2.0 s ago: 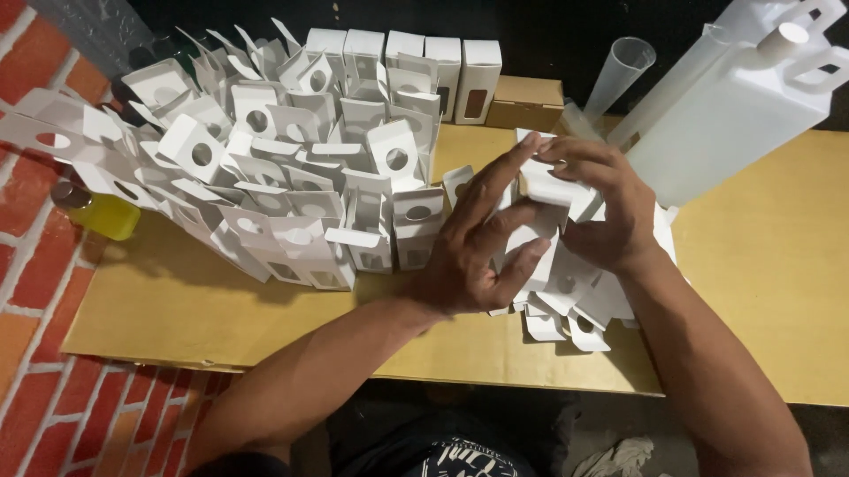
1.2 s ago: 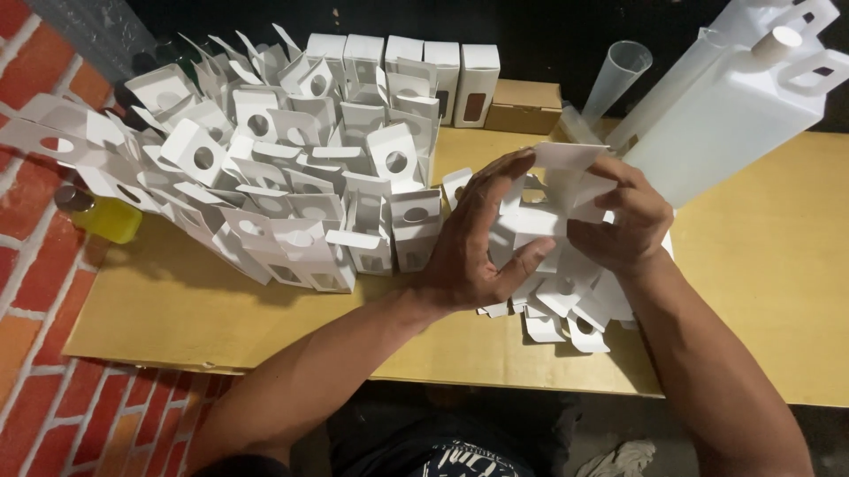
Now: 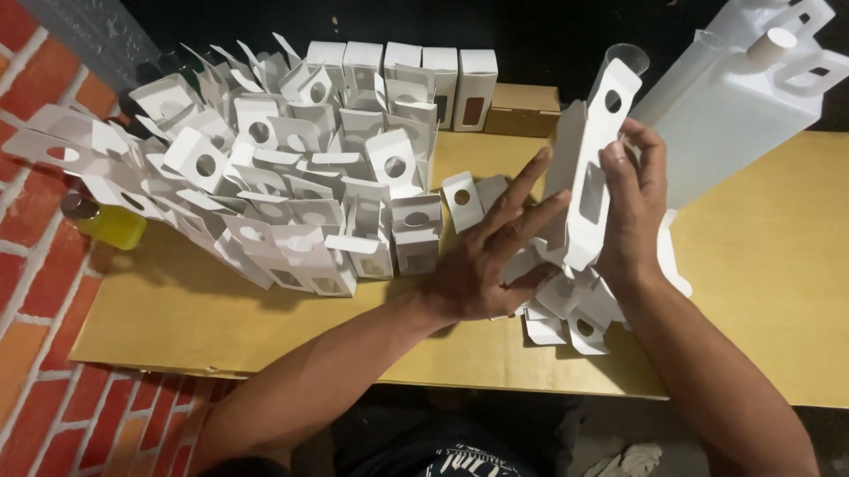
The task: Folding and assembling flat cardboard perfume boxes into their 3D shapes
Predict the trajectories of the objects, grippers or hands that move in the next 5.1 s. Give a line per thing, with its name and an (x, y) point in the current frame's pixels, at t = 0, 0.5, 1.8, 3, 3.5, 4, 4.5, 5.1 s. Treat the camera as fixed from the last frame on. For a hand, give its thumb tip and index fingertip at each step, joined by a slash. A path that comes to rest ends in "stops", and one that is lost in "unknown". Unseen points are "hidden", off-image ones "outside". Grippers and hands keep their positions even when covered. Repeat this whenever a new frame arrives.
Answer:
white cardboard perfume box with window: (584, 179) (574, 178) (566, 191) (552, 203) (521, 172) (544, 171) (578, 189) (571, 195)
left hand: (565, 262)/(556, 196) (528, 255)/(542, 197) (550, 251)/(516, 179) (493, 222)/(542, 169) (539, 236)/(518, 165) (546, 253)/(527, 159) (549, 253)/(542, 172) (540, 239)/(531, 173)
right hand: (613, 150)/(619, 128) (599, 151)/(591, 135) (605, 206)/(611, 168) (540, 257)/(553, 266) (557, 183)/(556, 190) (531, 241)/(561, 145) (530, 230)/(591, 145) (529, 195)/(561, 133)

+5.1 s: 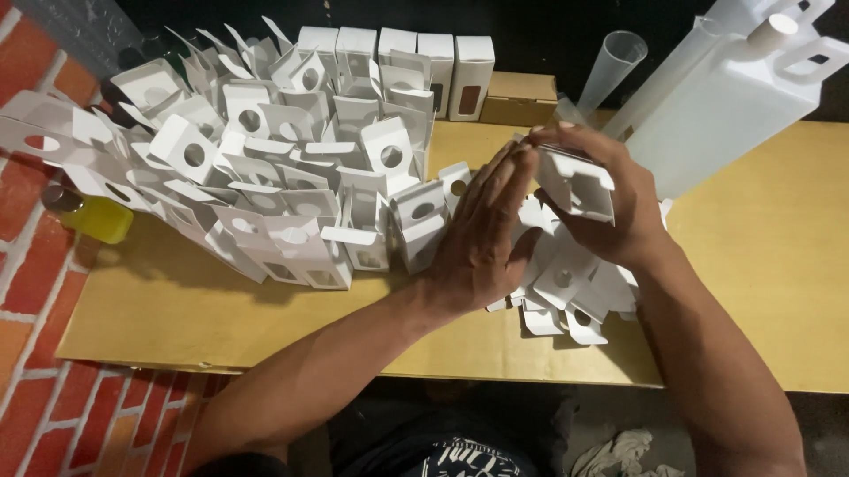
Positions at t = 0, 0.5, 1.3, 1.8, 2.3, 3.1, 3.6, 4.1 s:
white cardboard perfume box with window: (570, 186) (568, 206) (560, 201) (560, 206) (556, 211) (564, 215) (550, 206) (545, 202)
left hand: (538, 230)/(532, 162) (538, 216)/(569, 208) (535, 222)/(542, 212) (532, 237)/(529, 226) (540, 239)/(541, 226) (536, 238)/(551, 231) (531, 226)/(549, 226) (530, 219)/(540, 217)
right hand: (528, 186)/(562, 121) (538, 203)/(601, 155) (579, 246)/(594, 210) (567, 251)/(603, 241) (545, 240)/(586, 235) (557, 258)/(621, 219) (556, 229)/(558, 221) (551, 217)/(543, 216)

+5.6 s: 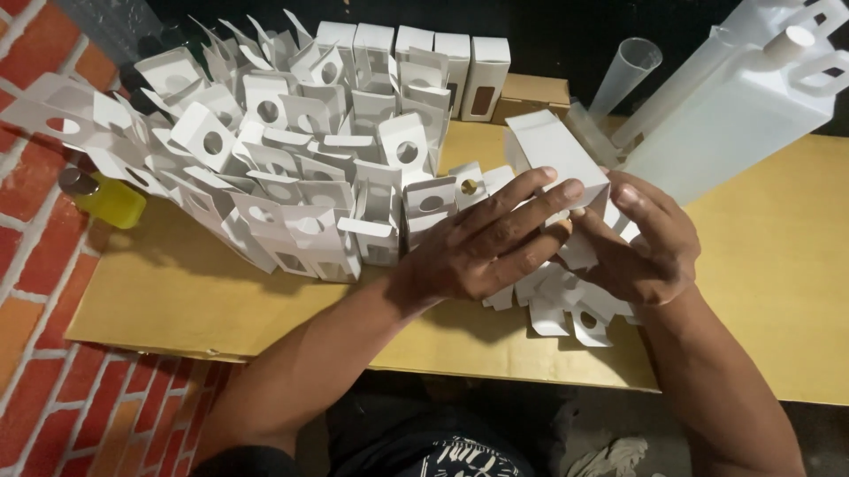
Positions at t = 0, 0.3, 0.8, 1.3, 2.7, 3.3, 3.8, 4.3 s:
white cardboard perfume box with window: (557, 166) (557, 170) (566, 196) (546, 187) (575, 204) (591, 148) (598, 152) (553, 159)
left hand: (564, 246)/(557, 236) (556, 241)/(558, 214) (550, 233)/(546, 233) (558, 237)/(557, 245) (546, 224)/(573, 226) (560, 237)/(566, 243) (530, 229)/(561, 193) (540, 214)/(521, 179)
right hand: (563, 229)/(581, 212) (573, 216)/(582, 206) (574, 253)/(613, 259) (565, 242)/(587, 235) (550, 236)/(614, 143) (632, 171)/(756, 105) (609, 211)/(603, 125) (559, 186)/(545, 156)

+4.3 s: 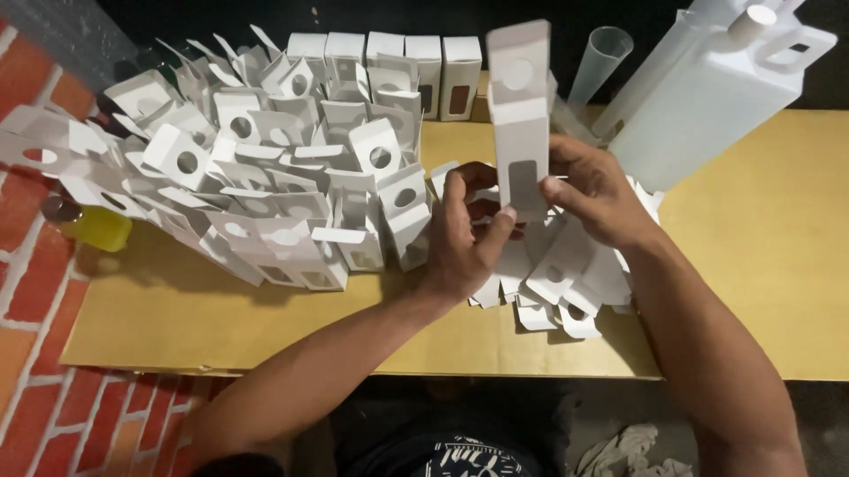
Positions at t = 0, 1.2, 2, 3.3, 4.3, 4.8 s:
white cardboard perfume box with window: (521, 156) (446, 149) (425, 142) stops
white cardboard perfume box with window: (444, 179) (470, 214) (466, 211) (515, 190) (518, 213) (510, 205)
left hand: (514, 211)/(496, 177) (523, 286)/(509, 280) (519, 285)/(511, 275) (512, 206)/(489, 153) (550, 256)/(466, 157) (536, 248)/(498, 162)
right hand: (532, 182)/(517, 153) (449, 188)/(456, 150) (444, 189)/(451, 123) (554, 131)/(555, 122) (549, 148)/(569, 148) (564, 142)/(596, 107)

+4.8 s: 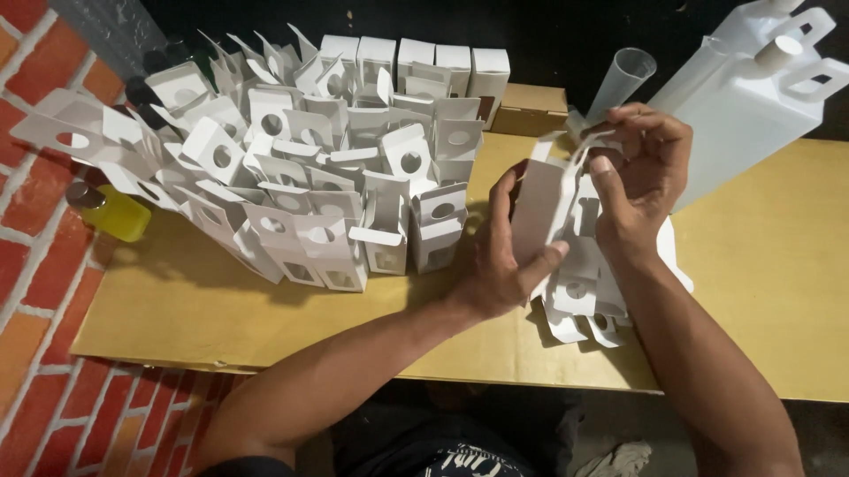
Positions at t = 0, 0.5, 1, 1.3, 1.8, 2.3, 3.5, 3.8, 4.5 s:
white cardboard perfume box with window: (547, 212) (546, 222) (558, 213) (563, 212) (571, 205) (562, 209) (549, 196) stops
left hand: (569, 255)/(531, 170) (569, 220)/(547, 175) (586, 254)/(548, 176) (584, 254)/(545, 163) (559, 230)/(534, 167) (575, 245)/(535, 177) (530, 206)/(532, 156) (526, 202)/(532, 156) (540, 210)/(526, 159)
right hand: (599, 154)/(631, 122) (619, 175)/(612, 130) (608, 206)/(609, 135) (568, 230)/(602, 185) (572, 207)/(581, 204) (556, 231)/(578, 219) (544, 219)/(584, 116) (544, 216)/(579, 117) (553, 205)/(573, 124)

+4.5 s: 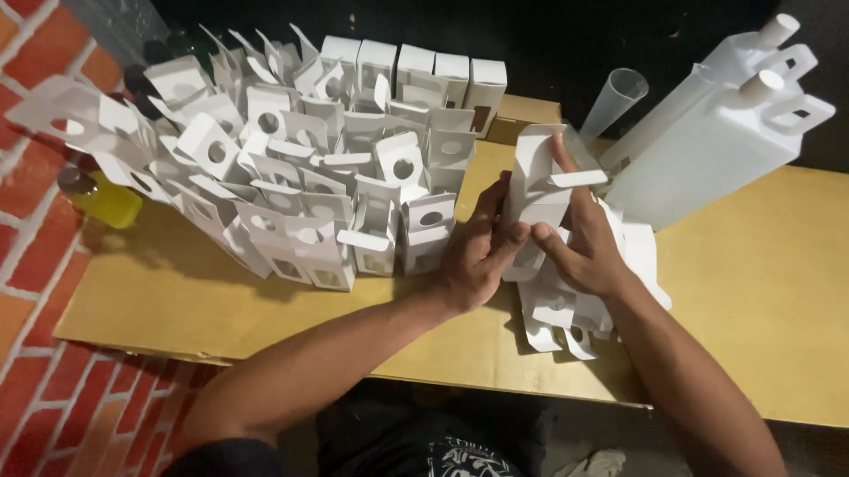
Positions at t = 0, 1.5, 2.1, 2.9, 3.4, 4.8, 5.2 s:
white cardboard perfume box with window: (537, 212) (532, 220) (534, 216) (540, 224) (542, 223) (561, 255) (553, 250)
left hand: (526, 229)/(517, 178) (528, 224)/(536, 170) (524, 223)/(528, 179) (527, 229)/(525, 202) (519, 223)/(535, 197) (550, 279)/(526, 177) (541, 274)/(558, 188)
right hand: (540, 224)/(564, 147) (525, 266)/(569, 179) (524, 256)/(574, 167) (547, 249)/(592, 162) (538, 242)/(577, 177) (597, 193)/(563, 217) (597, 196)/(561, 218)

